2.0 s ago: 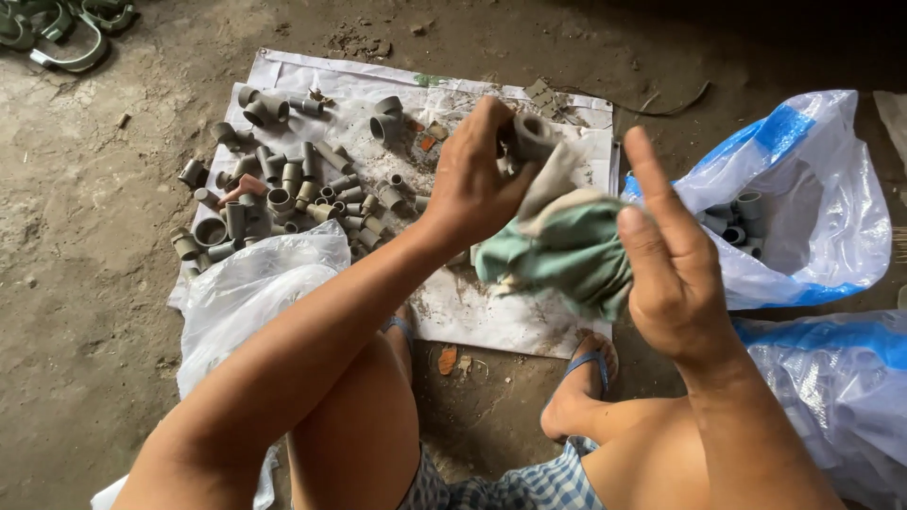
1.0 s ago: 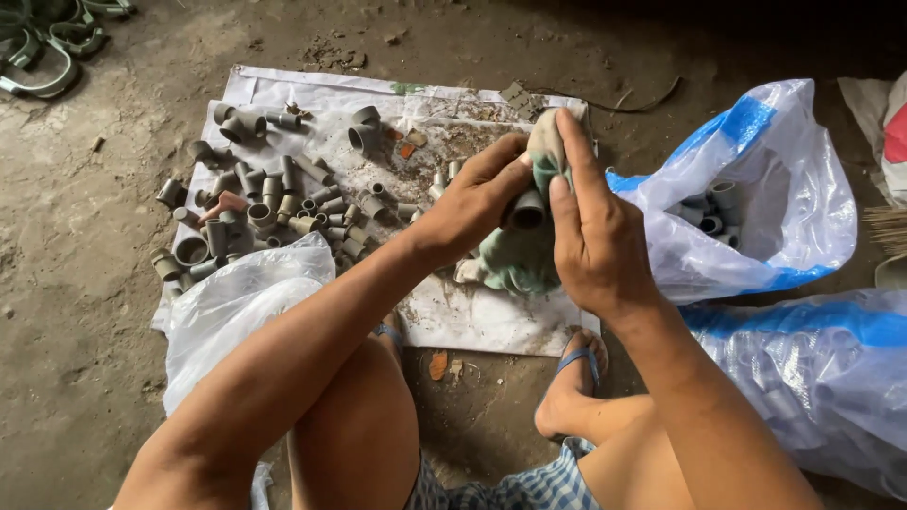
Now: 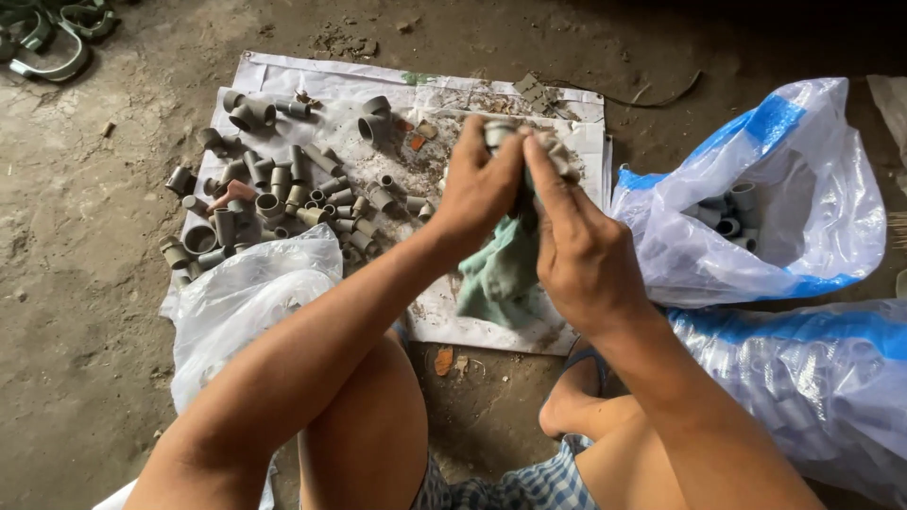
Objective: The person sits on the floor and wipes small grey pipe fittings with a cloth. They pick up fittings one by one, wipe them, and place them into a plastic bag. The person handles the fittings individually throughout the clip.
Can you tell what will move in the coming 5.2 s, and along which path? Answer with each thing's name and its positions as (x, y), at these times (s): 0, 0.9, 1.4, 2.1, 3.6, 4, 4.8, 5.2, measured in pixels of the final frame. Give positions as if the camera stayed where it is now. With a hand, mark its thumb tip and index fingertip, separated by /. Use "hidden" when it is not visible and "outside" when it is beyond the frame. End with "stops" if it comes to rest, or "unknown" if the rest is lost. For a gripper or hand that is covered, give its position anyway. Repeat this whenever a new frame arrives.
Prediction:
grey plastic elbow pipe fitting: (505, 139) (535, 209) (536, 189) (565, 213) (519, 234) (536, 243) (514, 225) (494, 150)
green wiping cloth: (510, 248) (508, 280) (521, 288) (565, 288) (540, 279) (548, 319) (543, 257) (548, 281)
left hand: (525, 135)/(520, 138) (526, 142)/(521, 175) (540, 168)/(527, 160) (533, 234)/(582, 173) (546, 180)/(556, 217) (547, 216)/(569, 210) (524, 167)/(548, 195) (470, 105)/(518, 118)
right hand: (552, 203)/(537, 144) (517, 239)/(556, 124) (549, 230)/(557, 146) (575, 229)/(596, 158) (561, 240)/(596, 122) (542, 257)/(547, 157) (563, 224)/(610, 122) (603, 214)/(604, 153)

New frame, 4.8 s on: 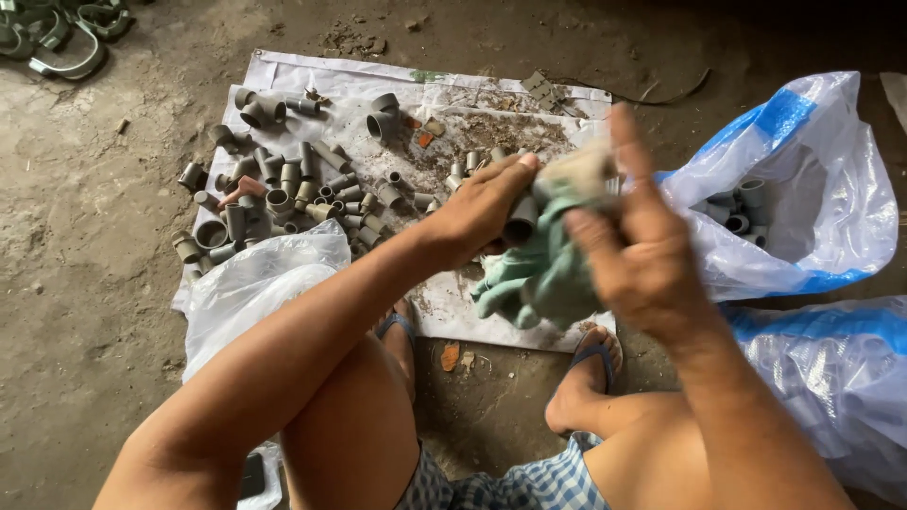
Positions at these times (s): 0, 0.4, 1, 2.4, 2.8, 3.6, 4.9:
grey plastic elbow pipe fitting: (523, 217) (504, 141) (544, 178) (545, 206) (552, 215) (542, 213) (521, 146)
green wiping cloth: (553, 248) (557, 273) (597, 233) (522, 305) (541, 301) (541, 276) (646, 196)
left hand: (534, 159)/(557, 188) (481, 96)/(528, 110) (525, 189)/(552, 153) (530, 233)/(560, 138) (537, 237)/(562, 158) (535, 221)/(564, 152) (563, 156)/(564, 138)
right hand: (572, 215)/(620, 113) (612, 206)/(613, 145) (672, 169)/(673, 119) (555, 222)/(539, 172) (570, 242)/(558, 187) (556, 251)/(568, 190) (792, 130)/(776, 55)

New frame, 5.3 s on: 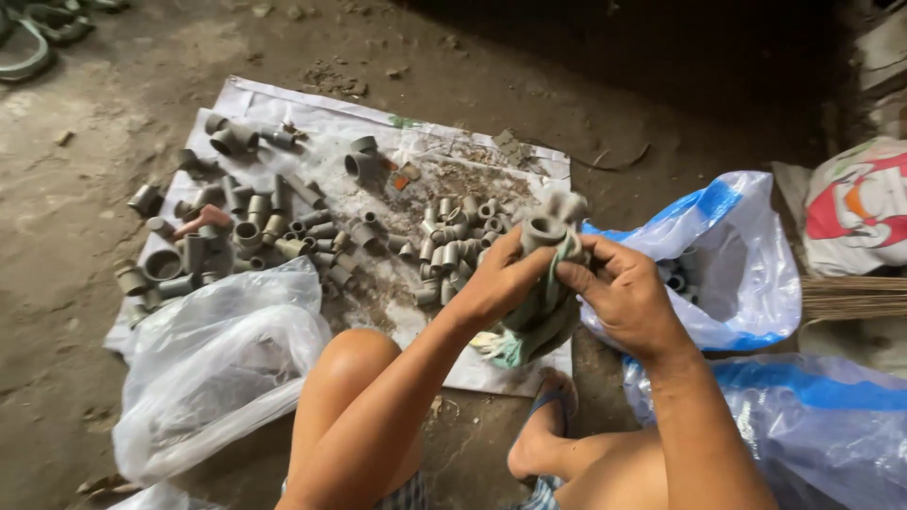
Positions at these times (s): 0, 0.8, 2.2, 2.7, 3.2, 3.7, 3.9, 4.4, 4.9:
grey plastic elbow pipe fitting: (543, 234) (509, 231) (516, 265) (518, 237) (524, 245) (531, 269) (544, 262) (511, 269) hidden
green wiping cloth: (543, 300) (477, 289) (493, 329) (536, 311) (536, 304) (523, 326) (546, 315) (526, 291) (539, 289)
left hand: (558, 248)/(565, 229) (540, 207)/(550, 214) (526, 215)/(522, 254) (547, 257)/(535, 240) (556, 264)/(542, 245) (534, 295)/(539, 244) (560, 300)/(556, 238) (532, 236)/(552, 212) (525, 217)/(545, 222)
right hand: (552, 266)/(548, 240) (527, 272)/(527, 257) (511, 313)/(530, 232) (542, 276)/(571, 194) (541, 265)/(573, 205) (531, 307)/(543, 217) (546, 274)/(558, 208) (547, 259)/(550, 220) (564, 283)/(576, 213)

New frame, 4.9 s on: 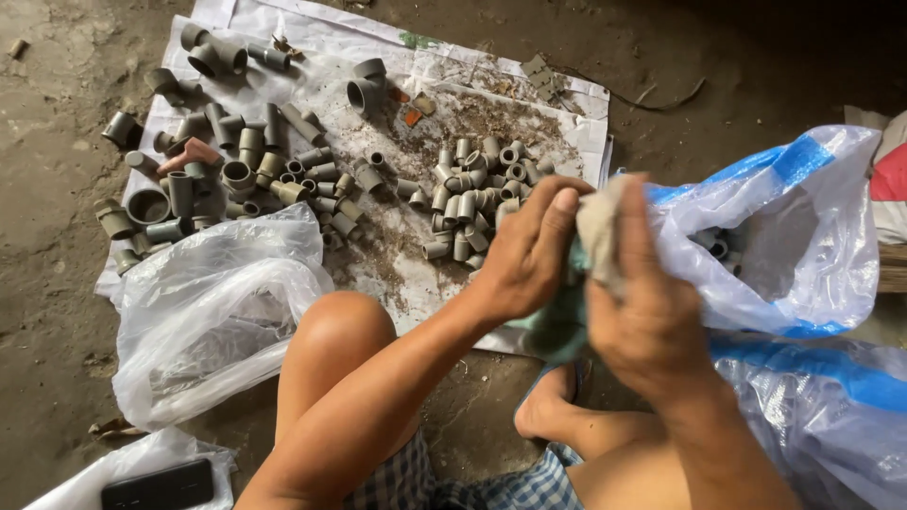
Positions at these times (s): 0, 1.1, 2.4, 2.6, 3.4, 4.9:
grey plastic elbow pipe fitting: hidden (539, 192) (588, 224) (572, 213) (500, 187) (594, 238)
green wiping cloth: (574, 283) (528, 302) (606, 284) (627, 272) (536, 196) (684, 252)
left hand: (568, 198)/(589, 200) (499, 160)/(536, 185) (587, 212)/(601, 189) (586, 222)/(580, 188) (523, 170)/(513, 191) (594, 218)/(592, 235)
right hand: (605, 275)/(634, 195) (545, 281)/(577, 182) (663, 222)/(679, 195) (713, 222)/(711, 173) (534, 254)/(515, 188) (843, 247)/(831, 150)

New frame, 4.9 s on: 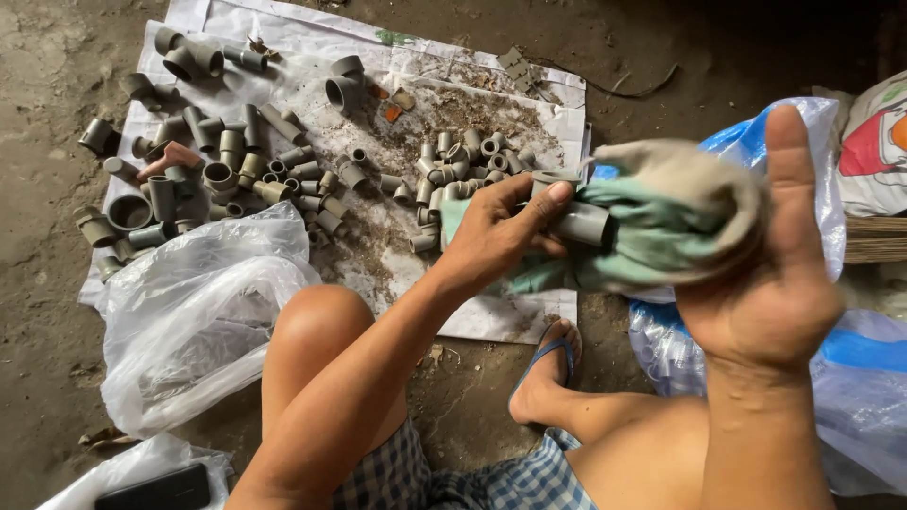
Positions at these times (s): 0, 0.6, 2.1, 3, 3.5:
grey plastic elbow pipe fitting: (567, 213) (585, 211) (528, 272) (569, 219) (566, 218)
green wiping cloth: (652, 220) (557, 287) (545, 300) (609, 244) (571, 281)
left hand: (565, 192)/(566, 210) (595, 233)/(588, 180) (559, 215)/(550, 258) (562, 182)/(576, 173) (560, 180)/(580, 176)
right hand: (794, 200)/(782, 113) (615, 184)/(585, 202) (547, 277)/(545, 200) (673, 164)/(674, 153) (569, 231)/(570, 207)

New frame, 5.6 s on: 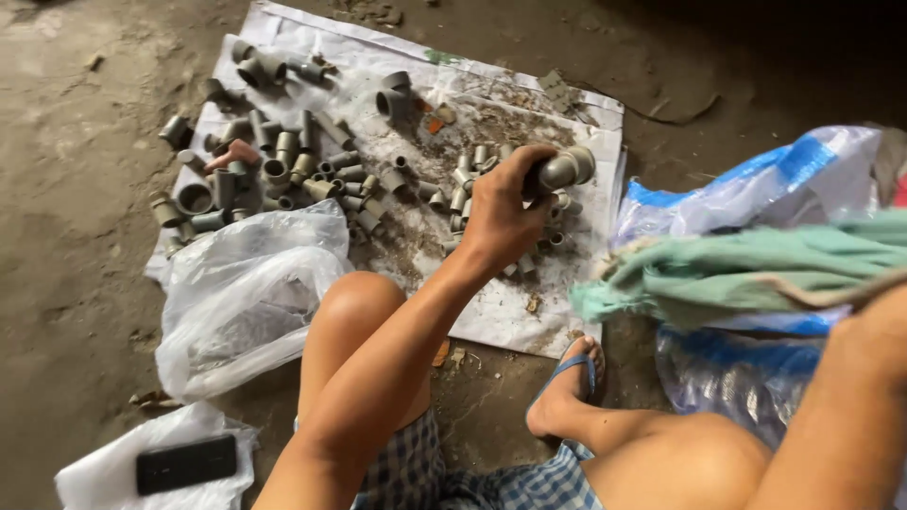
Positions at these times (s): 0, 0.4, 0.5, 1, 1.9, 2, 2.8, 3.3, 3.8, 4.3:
grey plastic elbow pipe fitting: (563, 170) (565, 190) (576, 198) (602, 213) (596, 211) (606, 216) (596, 212) (616, 244) (613, 256) (611, 251)
green wiping cloth: hidden (744, 284) (690, 285) (589, 298) (567, 301) (559, 305) (566, 314) (599, 315) (589, 319) (634, 300)
left hand: (551, 196)/(552, 150) (562, 222)/(550, 178) (573, 228)/(552, 190) (601, 249)/(580, 207) (571, 252)/(579, 213) (575, 255)/(583, 220) (595, 244)/(571, 203) (606, 277)/(591, 228) (577, 276)/(599, 252) (602, 269)/(588, 239)

